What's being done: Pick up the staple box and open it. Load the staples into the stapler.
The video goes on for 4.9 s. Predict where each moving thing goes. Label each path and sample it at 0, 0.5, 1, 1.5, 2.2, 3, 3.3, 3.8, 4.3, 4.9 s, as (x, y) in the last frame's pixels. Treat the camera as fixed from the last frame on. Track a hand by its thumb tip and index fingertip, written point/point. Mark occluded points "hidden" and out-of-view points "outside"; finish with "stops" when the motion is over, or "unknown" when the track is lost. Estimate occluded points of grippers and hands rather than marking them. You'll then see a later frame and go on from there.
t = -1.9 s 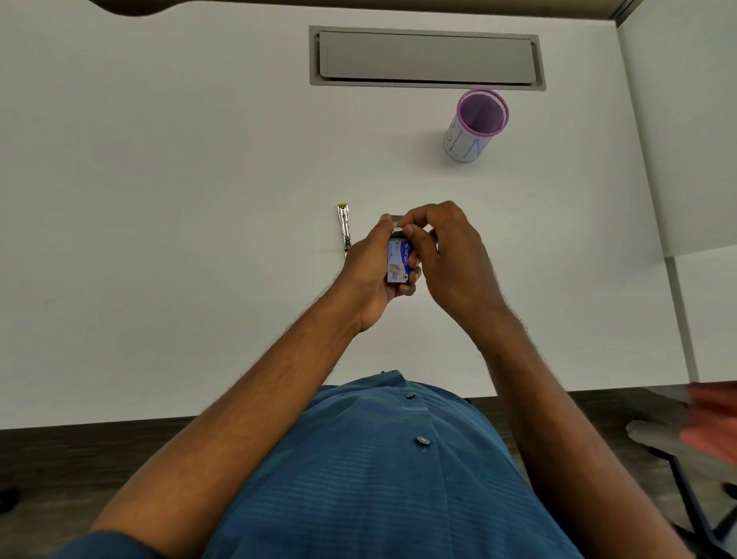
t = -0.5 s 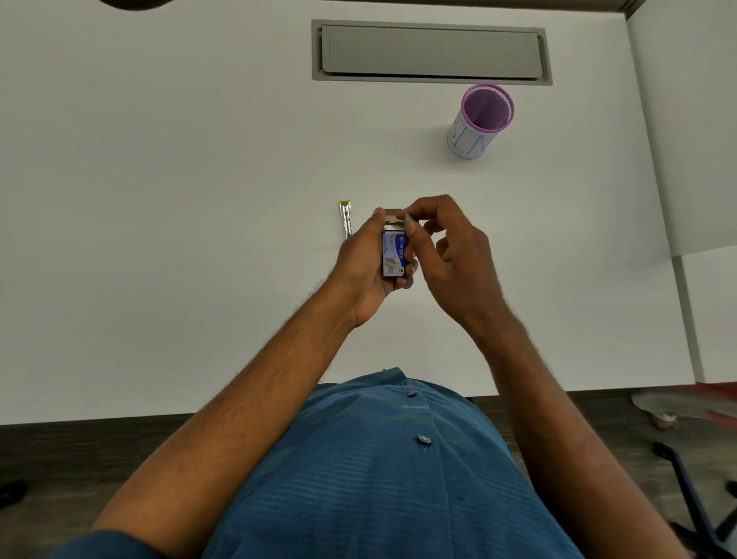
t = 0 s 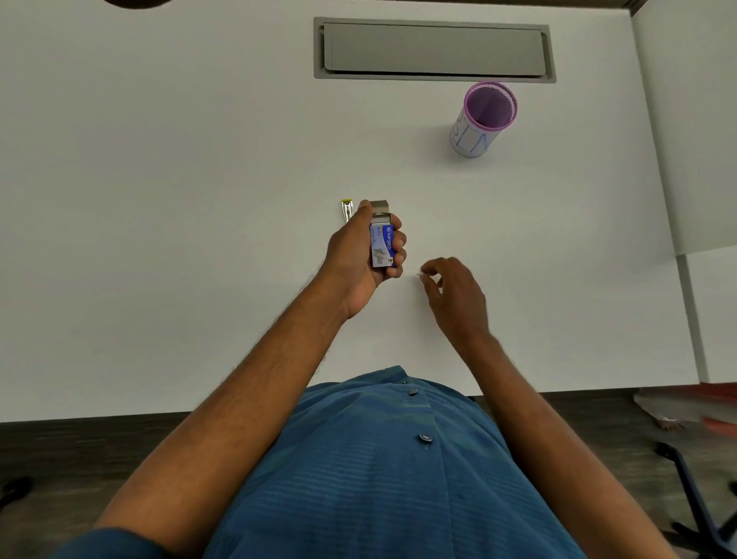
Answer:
small blue staple box: (382, 244) (383, 244) (395, 252) (395, 251) (393, 245) (392, 185) (401, 148) (402, 121) stops
left hand: (367, 207)/(398, 231) (370, 206)/(401, 230) (385, 210)/(418, 234) (384, 210)/(416, 234) (387, 219)/(407, 226) (359, 172)/(367, 164) (333, 161)/(333, 150) (334, 161)/(331, 138) (334, 161)/(332, 139) (321, 219)/(320, 199)
right hand: (426, 276)/(425, 272) (423, 278)/(426, 271) (406, 208)/(394, 216) (410, 219)/(399, 217) (401, 234)/(395, 218) (389, 195)/(396, 170) (403, 157)/(399, 136) (411, 130)/(403, 114) (407, 171)/(410, 145) (421, 282)/(421, 259)

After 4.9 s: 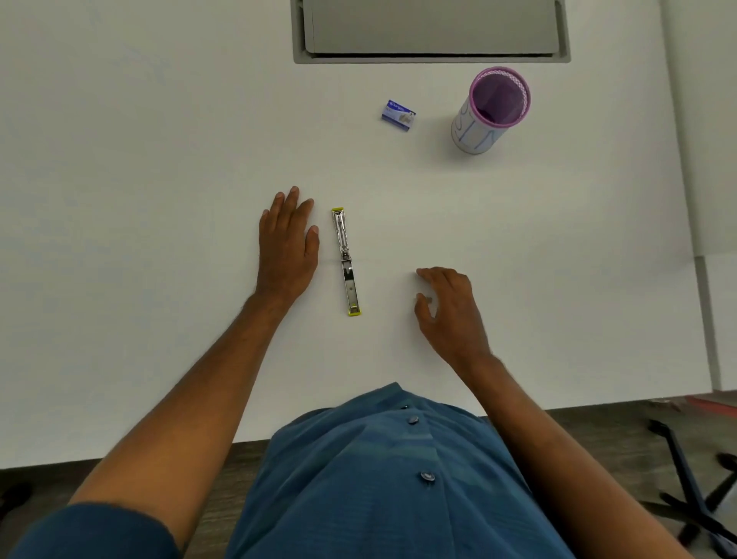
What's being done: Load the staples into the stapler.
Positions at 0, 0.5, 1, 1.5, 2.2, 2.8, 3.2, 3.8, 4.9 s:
metal stapler with yellow tips: (346, 262) (346, 262) (346, 265) (359, 276) (380, 290) (387, 299) (388, 299) (389, 302) (394, 301)
strip of staples: (427, 299) (422, 298) (417, 293) (402, 257) (398, 242) (392, 257) (391, 257) (393, 259) (400, 250)
left hand: (309, 232)/(308, 208) (333, 266)/(318, 243) (343, 261)/(342, 251) (350, 262)/(354, 259) (375, 270)/(385, 253) (381, 272)/(397, 262) (382, 271)/(396, 266) (383, 271)/(398, 269) (389, 272)/(408, 270)
right hand: (423, 300)/(422, 274) (426, 304)/(424, 293) (422, 295)/(416, 289) (400, 271)/(399, 250) (403, 255)/(403, 224) (393, 268)/(393, 240) (394, 272)/(392, 240) (395, 271)/(401, 246) (397, 266)/(415, 226)

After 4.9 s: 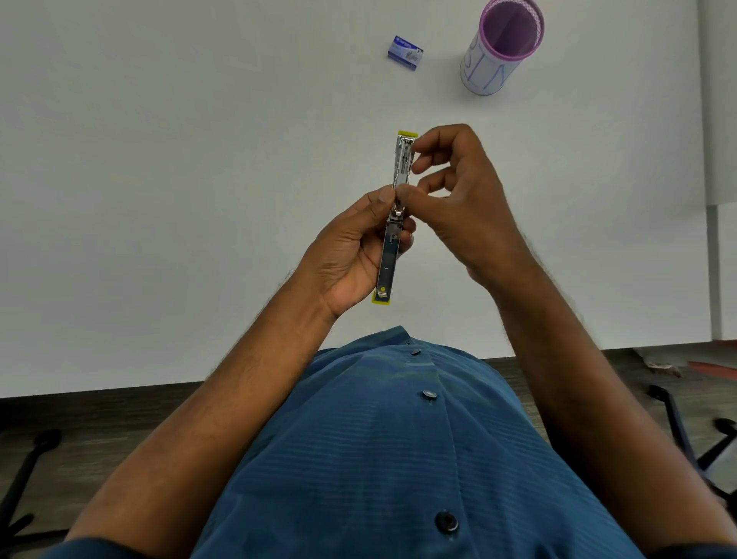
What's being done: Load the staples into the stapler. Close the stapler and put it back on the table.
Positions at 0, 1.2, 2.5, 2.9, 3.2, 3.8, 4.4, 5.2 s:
metal stapler with yellow tips: (395, 218) (402, 226) (384, 207) (360, 183) (373, 172) (403, 161) (444, 140) (445, 121)
left hand: (391, 199)/(410, 197) (397, 205)/(416, 203) (370, 184)/(389, 175) (354, 163)/(367, 157) (368, 171)/(383, 165) (391, 181)/(412, 173) (338, 167)/(338, 157) (342, 191)/(323, 160)
right hand: (399, 190)/(418, 150) (423, 150)/(416, 167) (396, 189)/(392, 159) (380, 242)/(374, 162) (370, 215)/(422, 106) (414, 122)/(388, 114) (473, 88)/(409, 103) (472, 81)/(401, 92)

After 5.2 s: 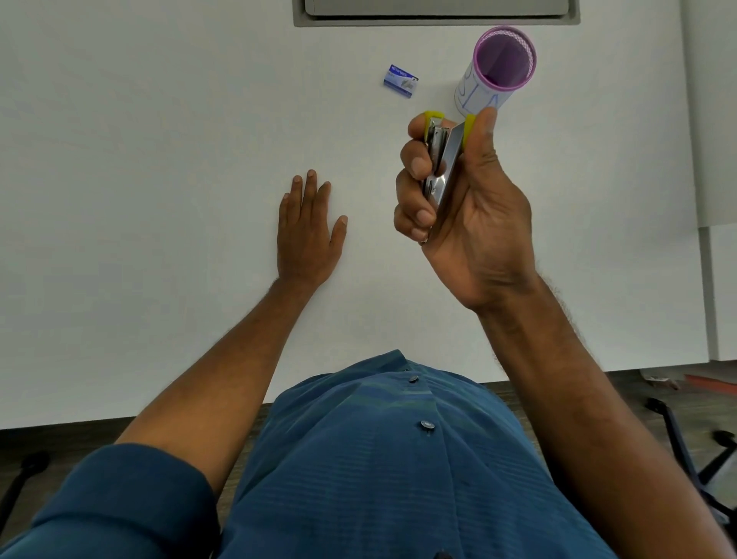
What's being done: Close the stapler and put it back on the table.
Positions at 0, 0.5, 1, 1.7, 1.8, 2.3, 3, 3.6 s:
metal stapler with yellow tips: (443, 165) (443, 163) (448, 159) (428, 176) (401, 179) (387, 195) (389, 171) (395, 176)
right hand: (470, 125)/(399, 137) (469, 121)/(400, 134) (468, 118)/(411, 130) (441, 138)/(389, 141) (400, 175)/(388, 163) (390, 211)/(392, 183) (387, 185)/(400, 154) (413, 207)/(435, 171)

